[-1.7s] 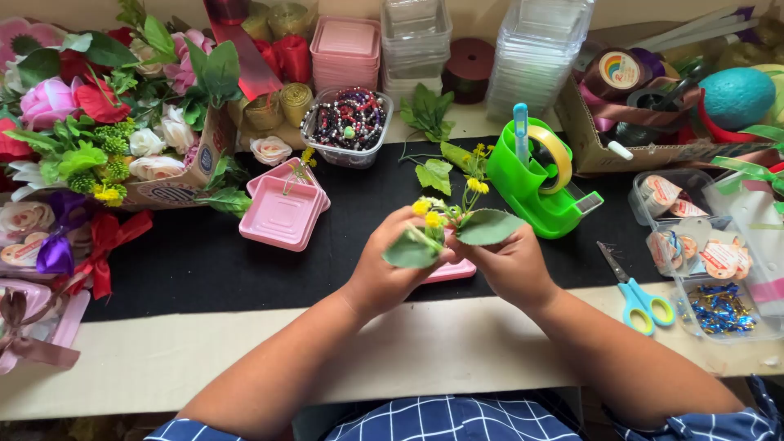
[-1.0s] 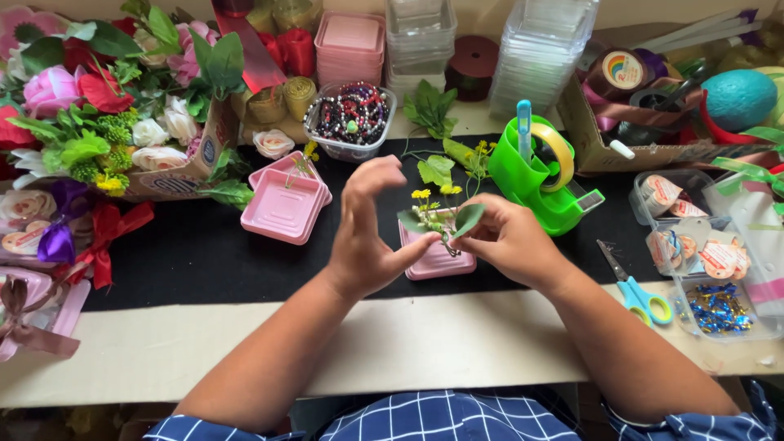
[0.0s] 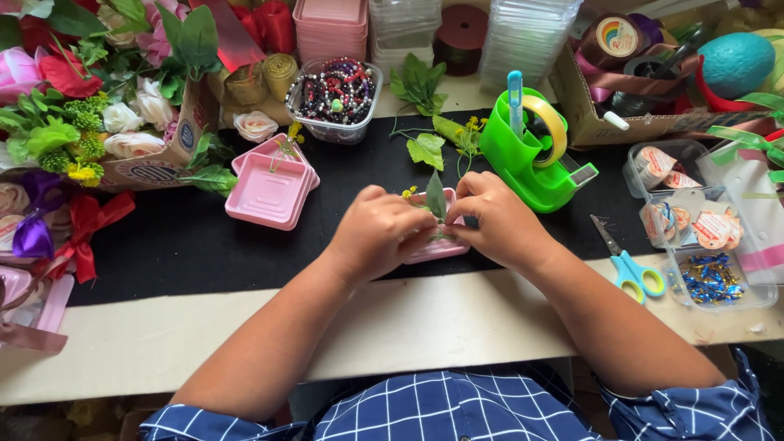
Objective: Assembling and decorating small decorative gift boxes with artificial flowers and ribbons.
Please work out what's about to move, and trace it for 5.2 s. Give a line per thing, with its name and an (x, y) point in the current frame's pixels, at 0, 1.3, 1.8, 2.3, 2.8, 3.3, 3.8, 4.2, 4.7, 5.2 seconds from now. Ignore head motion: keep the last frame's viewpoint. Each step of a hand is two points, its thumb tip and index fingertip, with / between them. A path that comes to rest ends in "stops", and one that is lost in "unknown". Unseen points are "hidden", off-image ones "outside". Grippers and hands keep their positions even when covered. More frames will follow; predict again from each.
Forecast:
sprig of yellow flowers and green leaves: (434, 208) (442, 206) (444, 212) (446, 212) (444, 210) (445, 212) (440, 207) (442, 201) (442, 198) (442, 191)
strip of clear tape: hidden hidden (557, 163) (567, 157) (579, 168) (584, 192) (594, 193) (547, 221) (447, 224) hidden
left hand: (429, 237)/(426, 228) (437, 249)/(439, 239) (436, 252)/(439, 244) (437, 251)/(440, 244) (436, 250)/(439, 243) (437, 251)/(440, 244) (435, 246)/(459, 234) (432, 242)/(445, 225) (432, 234)/(440, 227) (431, 233)/(435, 226)
right hand: (450, 233)/(454, 223) (542, 163)/(542, 146) (562, 169)/(558, 175) (580, 169)/(574, 172) (609, 184)/(599, 187) (589, 196)/(591, 211) (598, 197)/(612, 207) (569, 245)/(562, 228) (465, 246)/(462, 238) (462, 237)/(461, 236)

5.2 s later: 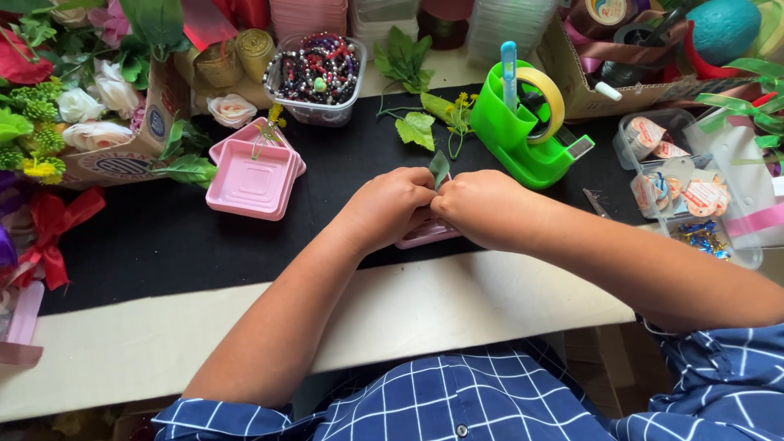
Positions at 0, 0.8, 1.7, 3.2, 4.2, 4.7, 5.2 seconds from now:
sprig of yellow flowers and green leaves: (439, 172) (440, 168) (438, 196) (421, 207) stops
pale pink artificial rose: (232, 109) (232, 109) (232, 109) (232, 109) (244, 112) (368, 116) (451, 219)
left hand: (428, 215)/(433, 208) (430, 224)/(440, 210) (424, 225)/(439, 216) (395, 183)/(396, 180) (231, 117)/(235, 114) (345, 136)/(344, 122) (435, 240)/(457, 223)
right hand: (460, 218)/(459, 217) (454, 217)/(464, 209) (448, 205)/(441, 175) (461, 257)/(446, 239) (438, 258)/(428, 238) (471, 212)/(469, 197) (466, 231)/(465, 211)

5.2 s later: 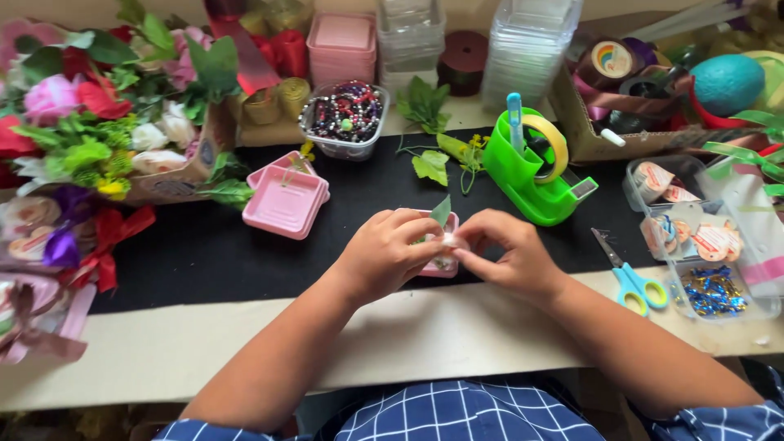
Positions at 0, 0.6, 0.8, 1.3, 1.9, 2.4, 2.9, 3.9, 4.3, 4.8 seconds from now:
black beaded bracelet: hidden hidden hidden hidden hidden hidden hidden (319, 126) (322, 104) (376, 147)
left hand: (431, 261)/(450, 246) (417, 274)/(417, 203) (421, 275)/(420, 207) (421, 275)/(417, 204) (422, 278)/(414, 200) (421, 281)/(413, 199) (420, 283)/(415, 198) (410, 225)/(399, 179) (409, 224)/(398, 178) (357, 181)/(349, 158)
right hand: (461, 254)/(459, 235) (459, 246)/(458, 235) (454, 248)/(453, 239) (456, 249)/(458, 236) (457, 249)/(466, 233) (465, 249)/(476, 234) (460, 252)/(482, 231) (335, 141)/(319, 131) (332, 93)/(321, 81) (401, 148)/(399, 133)

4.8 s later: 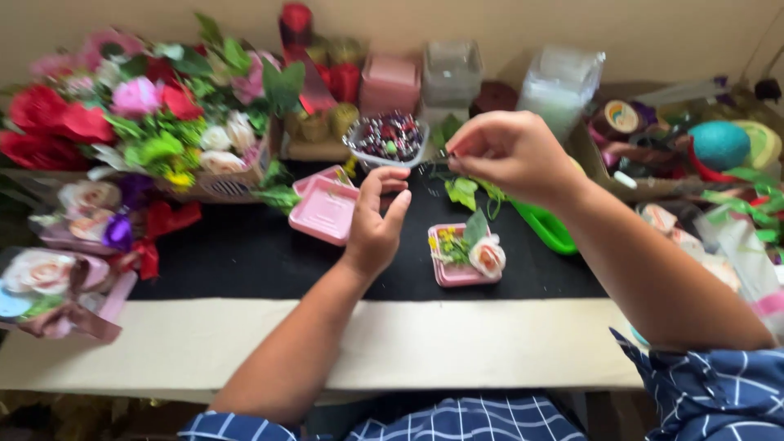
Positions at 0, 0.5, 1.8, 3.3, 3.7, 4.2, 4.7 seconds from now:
black beaded bracelet: (432, 163) (469, 247) (463, 256) (461, 258) (460, 259) stops
left hand: (406, 194)/(400, 173) (463, 246)/(455, 236) (440, 248)/(452, 237) (448, 257)/(444, 239) (449, 264)/(442, 250) (450, 258)/(445, 238) (456, 291)/(464, 222)
right hand: (455, 165)/(454, 153) (487, 250)/(490, 236) (481, 249)/(479, 236) (473, 260)/(473, 250) (469, 259)/(470, 251) (472, 275)/(470, 251) (586, 255)/(595, 226)

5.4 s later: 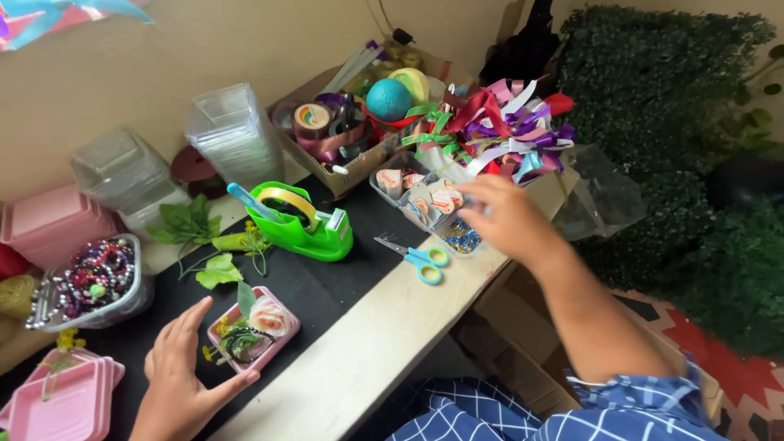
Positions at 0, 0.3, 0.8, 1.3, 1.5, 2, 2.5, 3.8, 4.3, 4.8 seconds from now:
pale pink artificial rose: (270, 318) (270, 318) (270, 318) (270, 318) (270, 318) (270, 318) (270, 318) (270, 318) (245, 314) (230, 320)
small heart-shaped paper tag: hidden (437, 191) (419, 204) (221, 324) (227, 339) (231, 341) (226, 342) (237, 342) (235, 350) (235, 350)
left hand: (255, 375)/(205, 299) (257, 380)/(213, 303) (252, 384)/(209, 303) (244, 378)/(204, 304) (245, 373)/(211, 307) (249, 367)/(206, 302) (248, 366)/(204, 300) (264, 363)/(189, 296) (264, 365)/(187, 295) (235, 348)/(190, 300)
right hand: (461, 212)/(460, 193) (434, 204)/(433, 177) (419, 210)/(415, 185) (251, 316)/(233, 312) (247, 330)/(235, 330) (251, 331)/(234, 330) (246, 350)/(204, 338) (252, 331)/(253, 322) (248, 338)/(239, 320) (244, 318)/(234, 312)

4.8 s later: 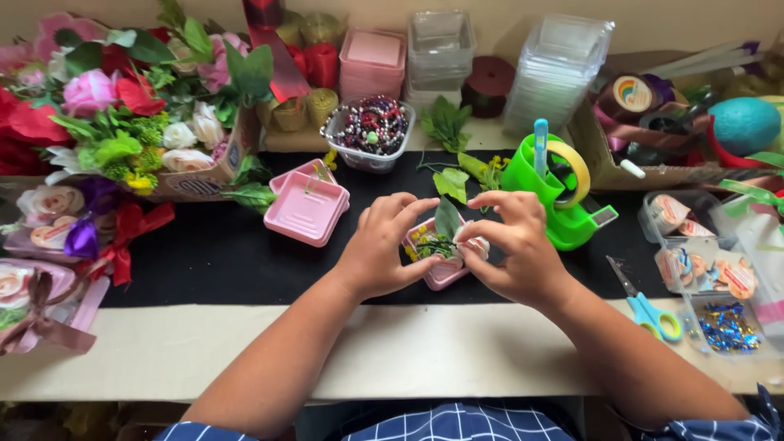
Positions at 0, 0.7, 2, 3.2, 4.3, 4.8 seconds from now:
small heart-shaped paper tag: (443, 269) (446, 263) (442, 205) (448, 219) (442, 227) (442, 227)
left hand: (436, 263)/(435, 200) (435, 267)/(441, 204) (446, 244)/(417, 177) (431, 289)/(428, 190) (435, 271)/(423, 192) (432, 269)/(418, 188)
right hand: (468, 248)/(467, 238) (455, 255)/(457, 247) (453, 199)/(454, 188) (451, 217)/(451, 202) (527, 72)/(550, 51) (555, 84)/(561, 74)

